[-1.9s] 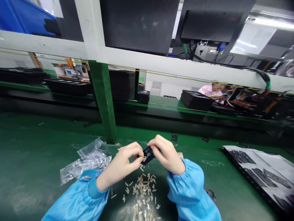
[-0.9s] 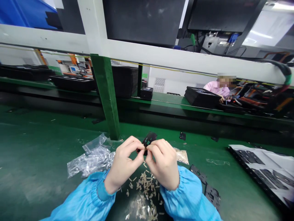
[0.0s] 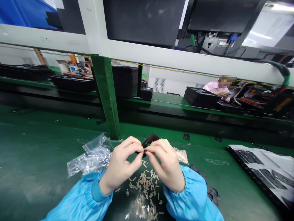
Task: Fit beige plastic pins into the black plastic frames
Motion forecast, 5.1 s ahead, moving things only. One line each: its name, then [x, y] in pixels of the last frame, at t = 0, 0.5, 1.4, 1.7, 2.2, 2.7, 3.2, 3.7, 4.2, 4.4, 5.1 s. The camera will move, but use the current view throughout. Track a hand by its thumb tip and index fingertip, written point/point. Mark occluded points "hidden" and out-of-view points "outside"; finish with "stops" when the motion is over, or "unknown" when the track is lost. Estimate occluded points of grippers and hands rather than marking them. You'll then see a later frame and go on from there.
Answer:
black plastic frame: [150, 142] [146, 142] [150, 152] [149, 151] [138, 139] [141, 144] stops
beige plastic pin: [144, 150] [140, 146] [144, 154] [149, 155] [151, 152] [153, 149] hidden hidden hidden hidden hidden
left hand: [140, 151]/[144, 156] [137, 145]/[137, 152] [142, 152]/[141, 159] [143, 152]/[142, 158] [139, 153]/[142, 158] [139, 158]/[145, 164] [139, 157]/[143, 162] [139, 157]/[144, 163] [139, 158]/[144, 164] [139, 158]/[144, 164] [138, 155]/[141, 166]
right hand: [148, 151]/[144, 152] [149, 156]/[147, 161] [153, 152]/[147, 157] [155, 152]/[151, 156] [156, 148]/[156, 152] [156, 150]/[156, 155] [154, 152]/[154, 157] [153, 150]/[155, 155] stops

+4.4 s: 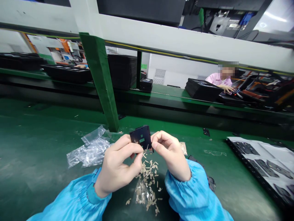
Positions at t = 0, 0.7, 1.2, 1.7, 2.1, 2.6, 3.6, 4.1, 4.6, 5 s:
black plastic frame: [141, 139] [141, 137] [140, 140] [141, 146] [145, 145] [145, 143] [146, 144] [143, 140] [160, 124] [164, 127]
beige plastic pin: [146, 150] [144, 149] [141, 152] [140, 155] [143, 155] [145, 152] [143, 153] [144, 150] [140, 130] [142, 130]
left hand: [138, 150]/[144, 156] [137, 148]/[140, 158] [135, 149]/[138, 159] [139, 154]/[136, 163] [142, 155]/[138, 160] [145, 152]/[141, 157] [143, 153]/[140, 159] [142, 151]/[140, 159] [140, 131]/[139, 134] [142, 132]/[141, 135]
right hand: [151, 143]/[155, 148] [151, 143]/[155, 148] [152, 148]/[155, 153] [152, 153]/[152, 159] [153, 156]/[154, 163] [153, 152]/[153, 157] [150, 171]/[153, 167] [149, 152]/[158, 160] [157, 125]/[159, 126] [145, 131]/[144, 133]

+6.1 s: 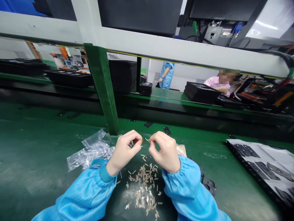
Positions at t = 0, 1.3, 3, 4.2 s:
black plastic frame: [148, 124] [148, 124] [171, 123] [144, 140]
left hand: [140, 142]/[141, 147] [136, 140]/[134, 145] [169, 122]/[167, 124] [143, 145]/[140, 155]
right hand: [152, 142]/[149, 145] [147, 151]/[146, 151] [194, 132]/[197, 136] [160, 149]/[160, 154]

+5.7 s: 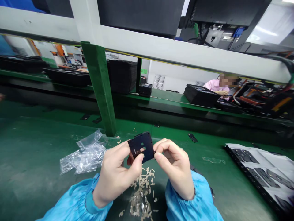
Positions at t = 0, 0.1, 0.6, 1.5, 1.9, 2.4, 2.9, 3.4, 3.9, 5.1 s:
black plastic frame: [142, 147] [141, 147] [143, 148] [150, 146] [152, 151] [155, 150] [155, 148] [153, 148] [152, 129] [165, 133]
left hand: [139, 153]/[135, 166] [139, 153]/[136, 165] [139, 153]/[141, 158] [143, 146]/[145, 151] [144, 150]/[144, 155] [151, 147]/[157, 150] [152, 148]/[158, 146] [151, 147]/[151, 157] [141, 137]/[141, 128] [145, 146]/[142, 153]
right hand: [156, 152]/[157, 158] [156, 152]/[158, 158] [158, 155]/[160, 161] [159, 157]/[161, 164] [155, 164]/[157, 166] [158, 159]/[161, 168] [159, 157]/[160, 164] [150, 181]/[153, 160] [157, 134]/[158, 141] [145, 148]/[145, 150]

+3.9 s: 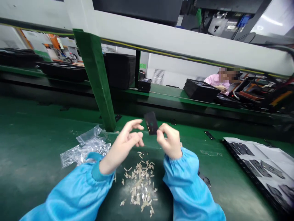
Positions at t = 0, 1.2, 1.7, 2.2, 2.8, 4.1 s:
black plastic frame: [151, 123] [164, 127] stops
left hand: [140, 132]/[140, 123] [144, 141]/[141, 147] [143, 141]/[140, 145] [143, 140]/[142, 143] [145, 143]/[146, 146] [146, 144]/[147, 146]
right hand: [156, 128]/[158, 135] [144, 143]/[145, 144] [146, 142]/[144, 143] [150, 139]/[148, 139] [148, 139]/[154, 137] [149, 141]/[154, 139]

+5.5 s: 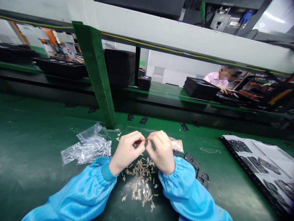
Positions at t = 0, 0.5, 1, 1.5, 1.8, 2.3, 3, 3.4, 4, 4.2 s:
black plastic frame: [144, 120] [144, 120] [144, 120] [144, 120] [144, 120] [154, 121] [146, 121] [140, 123] [143, 130] [143, 130]
beige plastic pin: [146, 141] [145, 140] [142, 139] [144, 144] [143, 141] [137, 130] [141, 130] [142, 135] [147, 142] [146, 143]
left hand: [142, 141]/[143, 146] [141, 142]/[141, 147] [139, 140]/[138, 144] [141, 144]/[139, 147] [141, 143]/[139, 146] [136, 132]/[134, 136] [141, 131]/[142, 135] [139, 136]/[140, 143] [141, 144]/[145, 150] [141, 145]/[145, 150]
right hand: [151, 140]/[147, 143] [149, 141]/[146, 143] [153, 141]/[152, 148] [152, 144]/[147, 148] [150, 142]/[144, 143] [153, 122]/[154, 118] [153, 121]/[156, 111] [155, 131]/[154, 133] [155, 135]/[154, 139] [154, 136]/[154, 140]

